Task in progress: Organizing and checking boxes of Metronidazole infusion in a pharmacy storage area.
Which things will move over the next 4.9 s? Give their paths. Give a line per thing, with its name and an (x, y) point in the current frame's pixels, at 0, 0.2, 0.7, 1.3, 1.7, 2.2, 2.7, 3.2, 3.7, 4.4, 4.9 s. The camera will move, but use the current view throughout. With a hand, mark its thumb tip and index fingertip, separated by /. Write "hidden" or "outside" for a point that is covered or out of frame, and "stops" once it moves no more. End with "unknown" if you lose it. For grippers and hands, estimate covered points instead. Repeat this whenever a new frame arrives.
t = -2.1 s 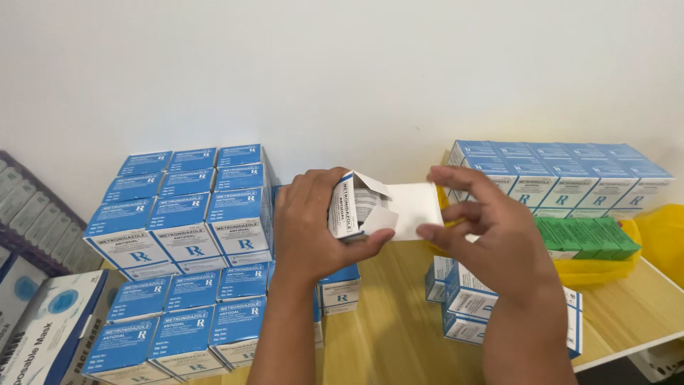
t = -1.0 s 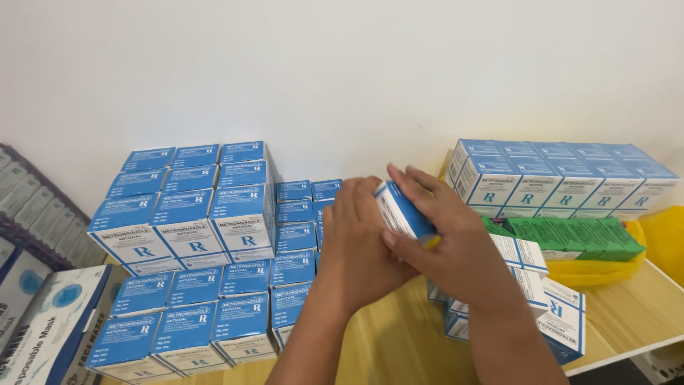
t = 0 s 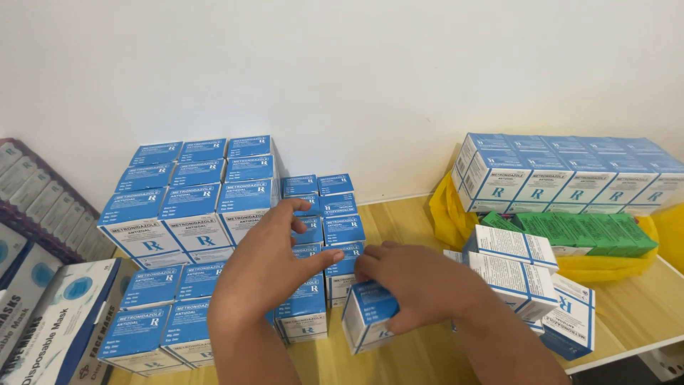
blue and white Metronidazole box: (370, 317) (347, 304) stops
blue and white Metronidazole box: (513, 246) (513, 246) (513, 246) (513, 246) (519, 243) (498, 174) (400, 194) (375, 201) (376, 241) (384, 231) (382, 229)
blue and white Metronidazole box: (511, 284) (511, 284) (511, 284) (513, 278) (469, 256) (446, 264) stops
blue and white Metronidazole box: (524, 325) (524, 325) (524, 325) (524, 325) (460, 298) (438, 294) stops
left hand: (347, 259)/(304, 204) (344, 255)/(308, 203) (387, 271)/(357, 226) (470, 293)/(487, 252) (426, 253)/(442, 223) (469, 258)/(417, 171) (381, 227)/(391, 155) (383, 238)/(378, 160) (377, 292)/(382, 191) (381, 278)/(375, 193) (375, 265)/(377, 189)
right hand: (391, 329)/(364, 279) (362, 322)/(345, 260) (440, 231)/(455, 190) (481, 214)/(495, 179) (481, 239)/(483, 197) (482, 188)/(500, 134) (398, 223)/(402, 164) (384, 233)/(391, 175) (401, 258)/(383, 213) (386, 244)/(387, 216) (386, 242)/(392, 220)

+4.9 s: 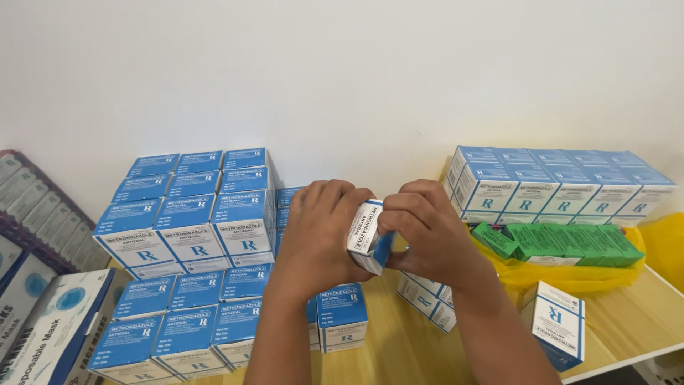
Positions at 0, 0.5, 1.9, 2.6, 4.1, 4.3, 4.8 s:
blue and white Metronidazole box: (369, 235) (348, 213) (371, 210) (362, 204) (373, 204) (374, 207) (374, 218)
left hand: (367, 271)/(369, 197) (365, 251)/(340, 177) (387, 251)/(361, 177) (380, 239)/(347, 169) (398, 252)/(357, 146) (393, 247)/(358, 149) (386, 248)/(371, 167)
right hand: (378, 249)/(383, 227) (381, 243)/(411, 218) (392, 204)/(406, 192) (389, 209)/(388, 201) (371, 243)/(382, 161) (383, 230)/(385, 179) (393, 230)/(384, 214)

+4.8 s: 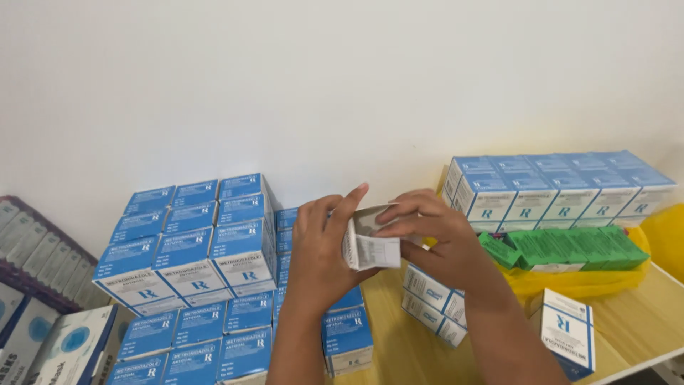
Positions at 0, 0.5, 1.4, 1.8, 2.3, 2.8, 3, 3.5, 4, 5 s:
blue and white Metronidazole box: (371, 238) (375, 241) (371, 243) (375, 290) (373, 301) (364, 304) (367, 303) (387, 309) (377, 294) (378, 263)
left hand: (386, 266)/(365, 188) (389, 282)/(368, 211) (397, 289)/(375, 202) (400, 313)/(389, 257) (393, 321)/(398, 256) (382, 315)/(381, 250) (385, 318)/(385, 252) (400, 332)/(402, 245) (392, 344)/(387, 211) (384, 267)/(365, 197)
right hand: (391, 249)/(381, 234) (388, 252)/(375, 230) (435, 198)/(431, 179) (447, 192)/(453, 182) (441, 203)/(458, 192) (473, 249)/(486, 221) (469, 233)/(474, 215) (446, 229)/(451, 210) (410, 284)/(397, 245) (421, 216)/(436, 213)

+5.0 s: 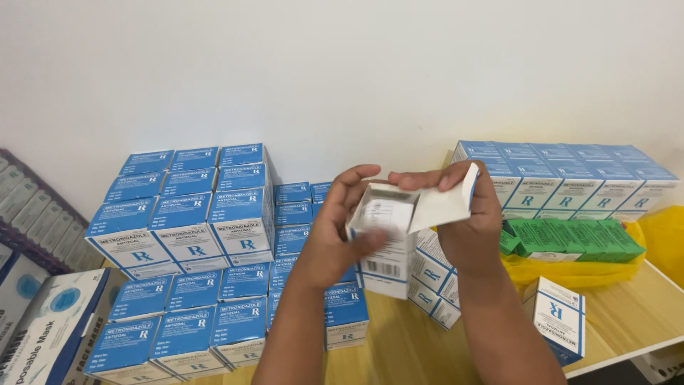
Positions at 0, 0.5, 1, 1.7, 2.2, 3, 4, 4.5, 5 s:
blue and white Metronidazole box: (385, 235) (386, 226) (385, 230) (380, 214) (385, 194) (371, 196) (363, 196) (362, 195) (360, 191)
left hand: (391, 238)/(375, 169) (411, 259)/(383, 166) (424, 287)/(391, 169) (403, 253)/(375, 157) (376, 274)/(350, 245) (372, 272)/(351, 239) (379, 270)/(351, 231) (376, 271)/(353, 235) (374, 269)/(351, 242)
right hand: (431, 191)/(446, 188) (416, 222)/(404, 205) (386, 241)/(383, 214) (376, 246)/(370, 201) (372, 208)/(391, 193) (370, 220)/(372, 196) (380, 234)/(371, 185) (357, 229)/(362, 191) (362, 218)/(385, 181)

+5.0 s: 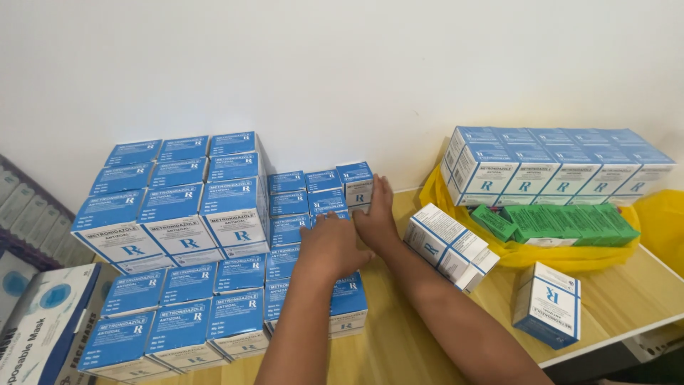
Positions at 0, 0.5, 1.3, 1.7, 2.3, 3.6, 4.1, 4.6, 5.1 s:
blue and white Metronidazole box: (356, 184) (355, 190) (367, 185) (372, 183) (366, 175) (355, 173) stops
blue and white Metronidazole box: (447, 241) (451, 242) (348, 178) (316, 159) (333, 174) (386, 232) (368, 210) (343, 189) (343, 191)
left hand: (371, 262)/(348, 235) (369, 262)/(336, 215) (362, 194)/(317, 138) (317, 164)/(278, 142) (337, 171)/(291, 142) (397, 291)/(391, 182) (376, 235)/(384, 187) (358, 198)/(386, 175) (372, 211)/(372, 166)
right hand: (358, 211)/(381, 174) (369, 240)/(368, 202) (366, 181)/(375, 146) (349, 205)/(386, 177) (349, 200)/(370, 174) (403, 253)/(373, 223) (376, 223)/(368, 171) (379, 216)/(376, 165) (413, 203)/(404, 146)

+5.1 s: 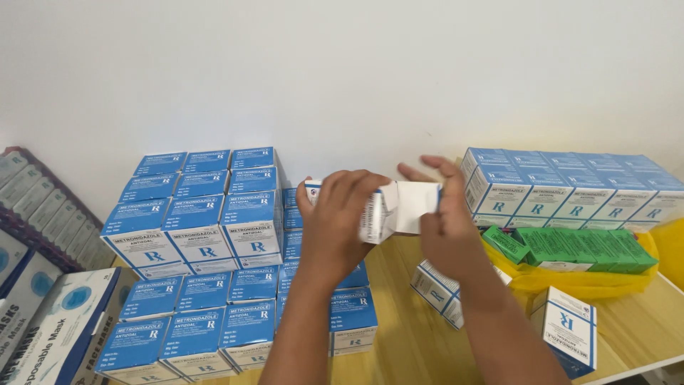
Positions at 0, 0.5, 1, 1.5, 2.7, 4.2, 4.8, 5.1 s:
blue and white Metronidazole box: (361, 210) (383, 216) (378, 211) (377, 203) (383, 273) (381, 286) (383, 269) (384, 256)
left hand: (384, 225)/(385, 182) (412, 254)/(382, 176) (399, 244)/(371, 167) (411, 247)/(372, 161) (376, 303)/(413, 217) (378, 292)/(408, 234) (378, 273)/(399, 214) (369, 246)/(401, 197)
right hand: (425, 219)/(416, 163) (410, 204)/(399, 186) (397, 250)/(388, 185) (398, 231)/(399, 191) (418, 267)/(413, 253) (432, 308)/(392, 263) (442, 295)/(406, 263) (477, 294)/(413, 246)

